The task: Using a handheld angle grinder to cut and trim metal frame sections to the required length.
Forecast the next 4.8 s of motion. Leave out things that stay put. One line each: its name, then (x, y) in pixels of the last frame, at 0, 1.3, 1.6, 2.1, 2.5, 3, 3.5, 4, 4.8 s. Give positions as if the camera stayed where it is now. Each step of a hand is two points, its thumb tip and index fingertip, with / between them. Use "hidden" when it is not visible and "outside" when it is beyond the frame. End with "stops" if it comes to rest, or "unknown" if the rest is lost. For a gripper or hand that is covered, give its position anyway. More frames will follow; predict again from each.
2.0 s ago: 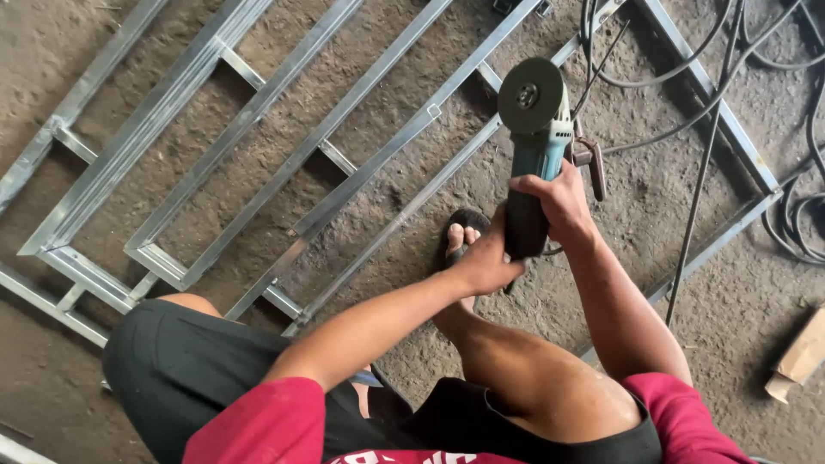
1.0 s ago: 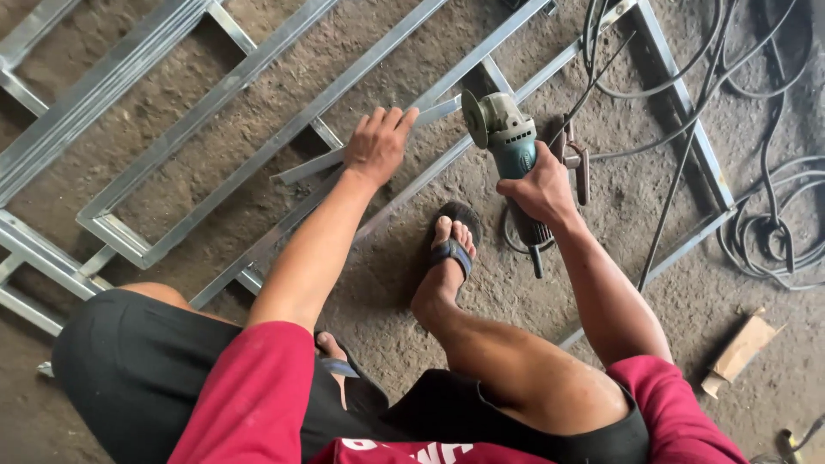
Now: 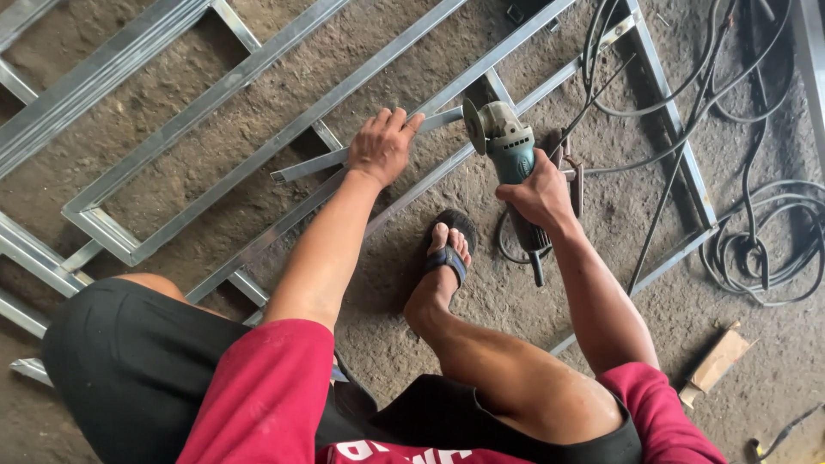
teal angle grinder: (513, 164) (510, 167) (509, 165) (507, 163) (506, 161) (504, 159) (529, 155) (516, 160) (509, 150)
right hand: (493, 194)/(517, 159) (489, 199)/(514, 169) (489, 198)/(513, 169) (488, 197)/(511, 166) (488, 194)/(512, 167) (487, 191)/(509, 164) (505, 180)/(528, 160) (497, 189)/(520, 162) (492, 180)/(516, 150)

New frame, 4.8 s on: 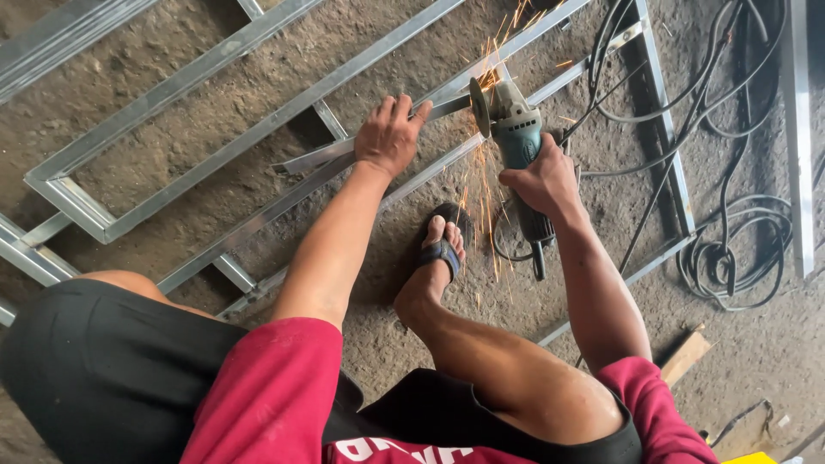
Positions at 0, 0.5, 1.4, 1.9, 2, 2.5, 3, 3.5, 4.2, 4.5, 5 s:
teal angle grinder: (518, 150) (555, 146) (524, 145) (509, 144) (507, 146) (495, 143) (530, 156) (514, 153) (508, 143) (503, 139) (498, 140)
short rectangular metal tube: (375, 135) (407, 129) (400, 135) (402, 125) (401, 125) (404, 128) (386, 142) (396, 133) (403, 123) stops
left hand: (418, 114)/(425, 106) (423, 111)/(413, 82) (420, 122)/(407, 104) (430, 108)/(413, 94) (428, 111)/(412, 105) (423, 119)/(413, 102) (419, 130)/(406, 100) (422, 121)/(410, 99) (434, 110)/(414, 103) stops
right hand: (500, 180)/(525, 150) (525, 167)/(549, 153) (498, 170)/(522, 152) (486, 168)/(510, 149) (483, 170)/(507, 150) (474, 168)/(498, 147) (503, 179)/(526, 162) (488, 178)/(509, 161) (482, 167)/(505, 150) (479, 164)/(502, 147) (472, 163)/(497, 144)

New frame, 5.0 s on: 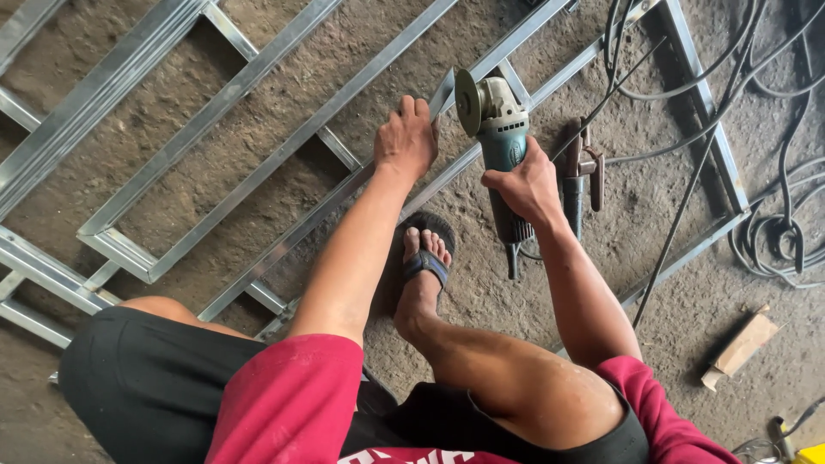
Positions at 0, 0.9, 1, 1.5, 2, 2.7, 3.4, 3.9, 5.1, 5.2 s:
teal angle grinder: (503, 152) (504, 144) (504, 141) (503, 137) (505, 130) (505, 127) (505, 137) (504, 134) (502, 131) (508, 142)
right hand: (477, 180)/(503, 155) (478, 175)/(502, 153) (477, 172)/(500, 152) (482, 165)/(503, 145) (475, 160)/(500, 143) (476, 156)/(500, 136) (480, 168)/(504, 145) (477, 167)/(505, 144) (477, 164)/(505, 140) (484, 172)/(509, 149)

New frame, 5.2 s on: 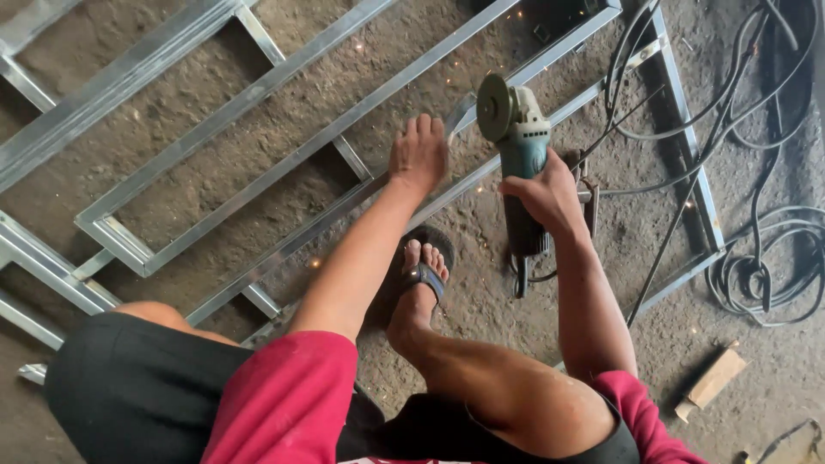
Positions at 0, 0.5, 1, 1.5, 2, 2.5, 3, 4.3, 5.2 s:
teal angle grinder: (522, 161) (560, 172) (539, 187) (534, 185) (533, 184) (533, 179) (536, 174) stops
short rectangular metal tube: (419, 153) (380, 165) stops
left hand: (445, 146)/(434, 133) (436, 147)/(429, 115) (435, 152)/(432, 131) stops
right hand: (498, 187)/(522, 168) (533, 200)/(560, 180) (518, 215)/(537, 191) (513, 213)/(531, 187) (510, 213)/(530, 187) (515, 206)/(534, 181) (508, 204)/(531, 178) stops

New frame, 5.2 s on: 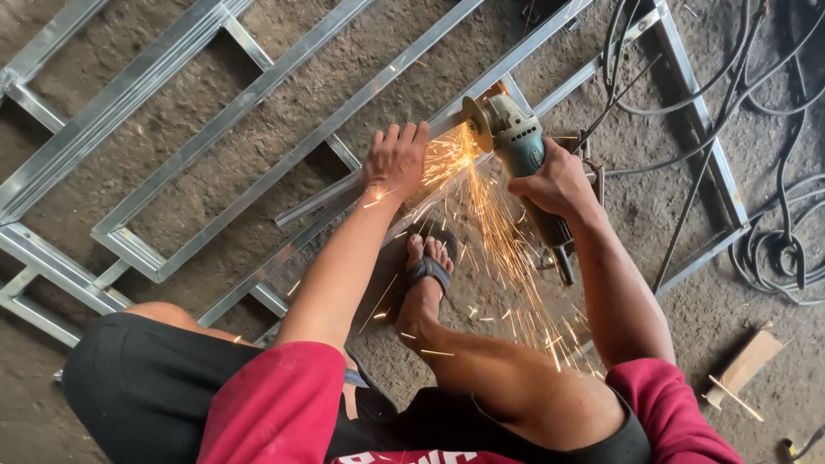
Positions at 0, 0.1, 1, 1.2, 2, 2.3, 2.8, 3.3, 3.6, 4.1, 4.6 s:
teal angle grinder: (523, 157) (522, 157) (532, 170) (527, 174) (515, 169) (510, 168) (507, 169) (531, 168) (541, 166) (534, 161) (527, 160)
short rectangular metal tube: (374, 168) (373, 169) (381, 156) (364, 159) (379, 173) (381, 171) (382, 173) (394, 156) (405, 154) (406, 161) (410, 165)
left hand: (423, 146)/(423, 126) (420, 145)/(423, 128) (425, 126)/(420, 130) (426, 124)/(412, 132) (444, 126)/(428, 137) (440, 124)/(430, 135) (435, 128)/(431, 139) (431, 119)/(419, 133) (435, 136)/(424, 145) (431, 153)/(427, 153) (439, 155)/(432, 155)
right hand: (501, 188)/(527, 164) (502, 187)/(528, 162) (511, 196)/(534, 173) (505, 204)/(526, 176) (491, 202)/(520, 162) (486, 201)/(512, 168) (489, 200)/(511, 173) (506, 195)/(527, 172) (512, 185)/(531, 172) (511, 194)/(548, 159) (511, 193)/(544, 148)

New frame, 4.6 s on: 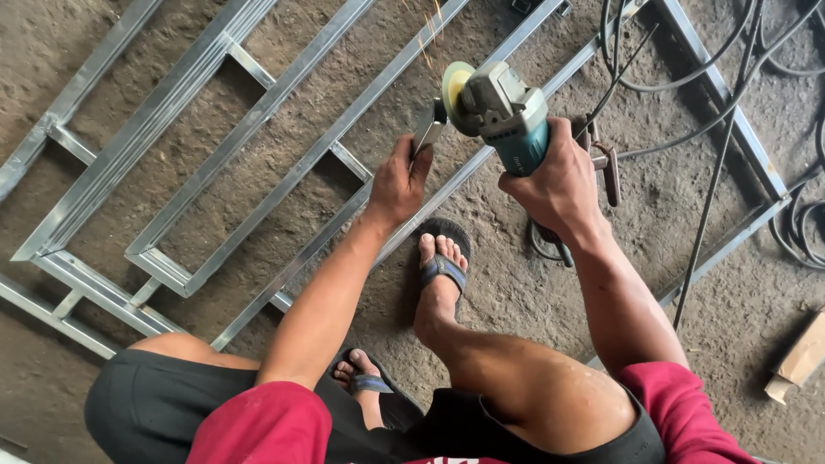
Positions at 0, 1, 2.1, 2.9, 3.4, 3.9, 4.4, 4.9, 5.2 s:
teal angle grinder: (522, 146) (523, 139) (526, 160) (530, 160) (530, 157) (529, 156) (532, 156) (528, 141) (511, 144)
short rectangular metal tube: (407, 164) (402, 164) (375, 156) (362, 171) (359, 177) (361, 176) (363, 176) (369, 155) (381, 155)
left hand: (434, 151)/(429, 152) (425, 151)/(423, 156) (405, 143)/(405, 148) (412, 148)/(403, 149) (415, 151)/(407, 156) (416, 152)/(407, 156) (414, 151)/(403, 156) (406, 138)/(396, 141) (414, 143)/(404, 141)
right hand: (509, 180)/(538, 132) (514, 175)/(546, 121) (506, 201)/(513, 170) (509, 197)/(516, 162) (512, 198)/(517, 160) (516, 197)/(520, 161) (516, 197)/(520, 160) (507, 180)/(535, 130) (491, 180)/(521, 126)

